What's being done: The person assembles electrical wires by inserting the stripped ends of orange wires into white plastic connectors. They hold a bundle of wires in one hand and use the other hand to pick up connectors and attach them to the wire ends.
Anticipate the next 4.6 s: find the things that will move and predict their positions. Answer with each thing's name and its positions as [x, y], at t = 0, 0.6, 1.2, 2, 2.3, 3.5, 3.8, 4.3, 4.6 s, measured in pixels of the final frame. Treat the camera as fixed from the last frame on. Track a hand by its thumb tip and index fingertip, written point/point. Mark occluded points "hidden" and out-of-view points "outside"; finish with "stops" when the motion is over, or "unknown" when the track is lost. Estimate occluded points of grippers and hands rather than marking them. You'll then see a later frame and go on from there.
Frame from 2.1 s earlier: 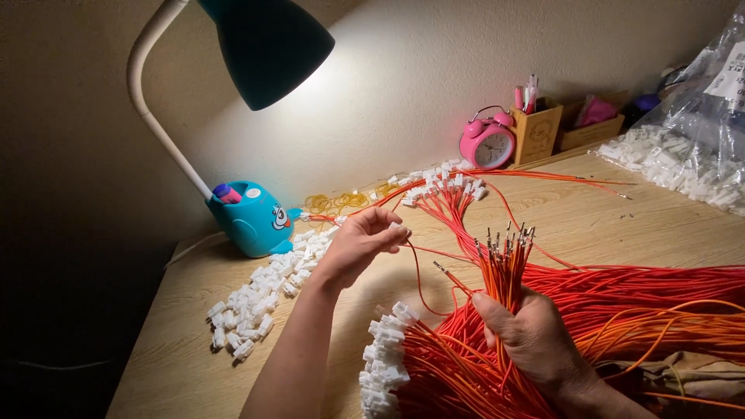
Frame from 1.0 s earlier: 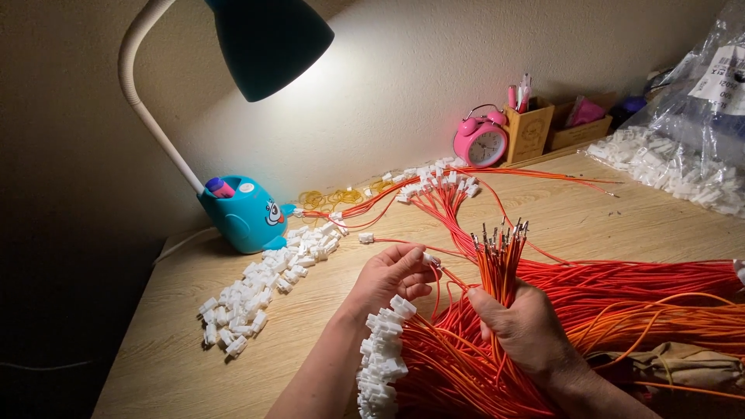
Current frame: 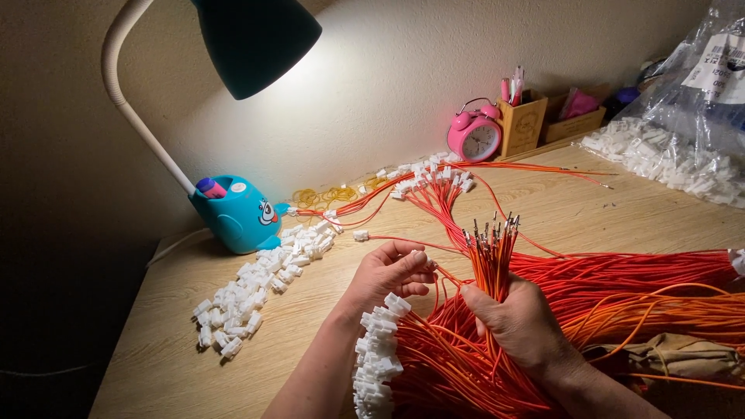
bundle of orange wires: [492, 290] [490, 290] [484, 292] [465, 297] [482, 292] [486, 293] [482, 294] [489, 295] [490, 293]
white connector with red wire: [420, 257] [422, 262] [395, 296] [408, 291] [409, 290] [402, 295] [400, 300] [410, 279] [411, 277]
left hand: [421, 256]/[422, 252] [428, 266]/[427, 260] [407, 272]/[423, 270] [431, 257]/[432, 256] [426, 260]/[425, 263] [423, 262]/[427, 256] [421, 268]/[423, 262] [363, 239]/[367, 229] [349, 235]/[357, 223]
right hand: [464, 288]/[478, 314] [461, 289]/[475, 310] [455, 291]/[467, 309] [441, 304]/[439, 305] [458, 288]/[457, 310] [454, 289]/[467, 311] [454, 289]/[463, 306] [459, 291]/[458, 296] [460, 292]/[459, 295]

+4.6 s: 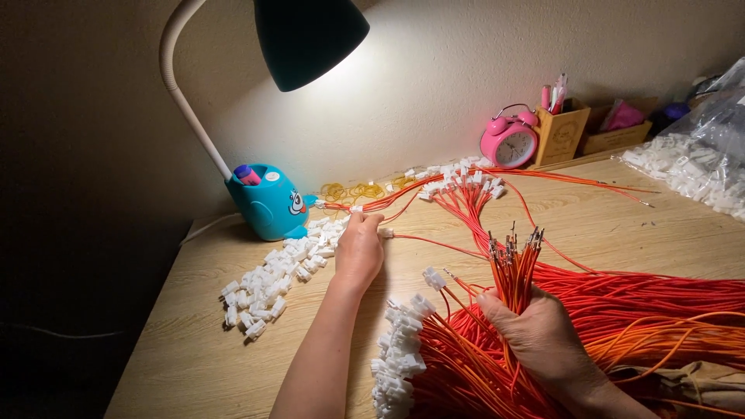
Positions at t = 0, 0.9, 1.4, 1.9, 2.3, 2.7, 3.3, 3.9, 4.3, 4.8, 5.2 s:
white connector with red wire: [434, 278] [427, 283] [426, 283] [432, 278] [431, 279] [433, 278] [430, 280] [430, 281] [432, 278] [424, 293] [428, 286]
white connector with red wire: [385, 233] [418, 252] [446, 269] [448, 255] [454, 263] [455, 261] [458, 266] hidden hidden hidden hidden
left hand: [373, 231]/[382, 220] [441, 240]/[444, 241] [438, 265]/[450, 265] [444, 258]/[457, 252] [446, 246]/[449, 268] [451, 244]/[457, 268] [455, 249]/[456, 267] [465, 254]/[461, 272] [469, 259]/[463, 276] [441, 283]/[447, 285] [466, 261]/[477, 258]
right hand: [483, 298]/[482, 301] [491, 305]/[488, 284] [486, 301]/[478, 298] [493, 296]/[485, 293] [493, 296]/[486, 296] [493, 297]/[487, 296] [491, 298]/[487, 307] [488, 297]/[483, 298] [490, 297]/[486, 296] [484, 293]/[492, 319] [476, 300]/[483, 318]

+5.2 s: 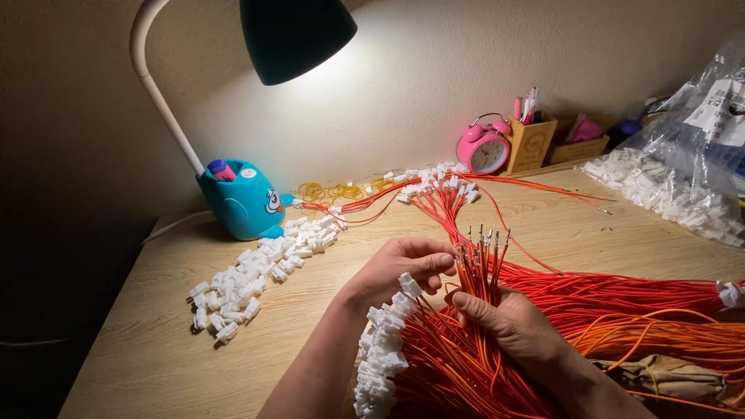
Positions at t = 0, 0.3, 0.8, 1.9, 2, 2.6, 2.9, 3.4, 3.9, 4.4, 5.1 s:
bundle of orange wires: [481, 301] [489, 299] [495, 300] [497, 299] [496, 300] [492, 298] [495, 299] [497, 298] [500, 298] [506, 298] [495, 299]
left hand: [447, 260]/[458, 257] [448, 262]/[447, 264] [447, 260]/[451, 263] [455, 276]/[452, 275] [457, 275]/[455, 281] [457, 279]/[446, 286] [460, 284]/[446, 292] [459, 283]/[448, 290] [454, 274]/[452, 282] [454, 274]/[450, 283] [442, 262]/[450, 252]
right hand: [456, 297]/[463, 315] [464, 290]/[468, 318] [464, 290]/[458, 303] [469, 286]/[456, 287] [468, 286]/[455, 285] [464, 289]/[455, 295] [466, 290]/[459, 295] [466, 290]/[461, 297] [469, 288]/[464, 302] [470, 289]/[472, 281] [469, 291]/[465, 298]

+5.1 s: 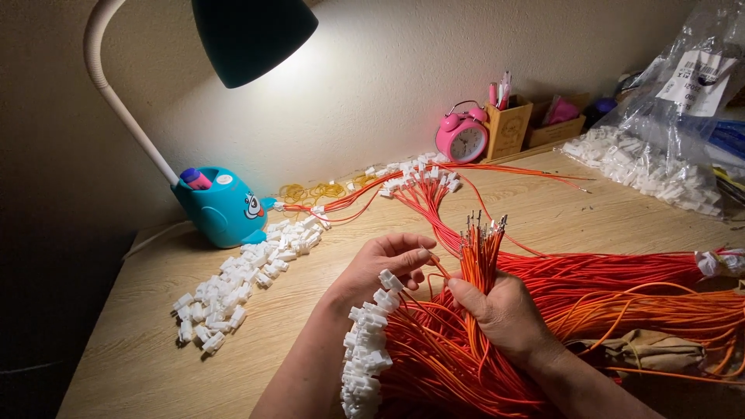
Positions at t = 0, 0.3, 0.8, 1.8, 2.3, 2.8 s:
left hand: [424, 255]/[432, 245] [428, 254]/[427, 259] [384, 197]/[390, 190] [385, 188]/[383, 189] [375, 215]/[366, 207] [380, 221]/[387, 211]
right hand: [452, 282]/[449, 289] [453, 280]/[451, 289] [458, 280]/[461, 305] [458, 282]/[461, 305] [457, 281]/[456, 299] [458, 284]/[454, 284]

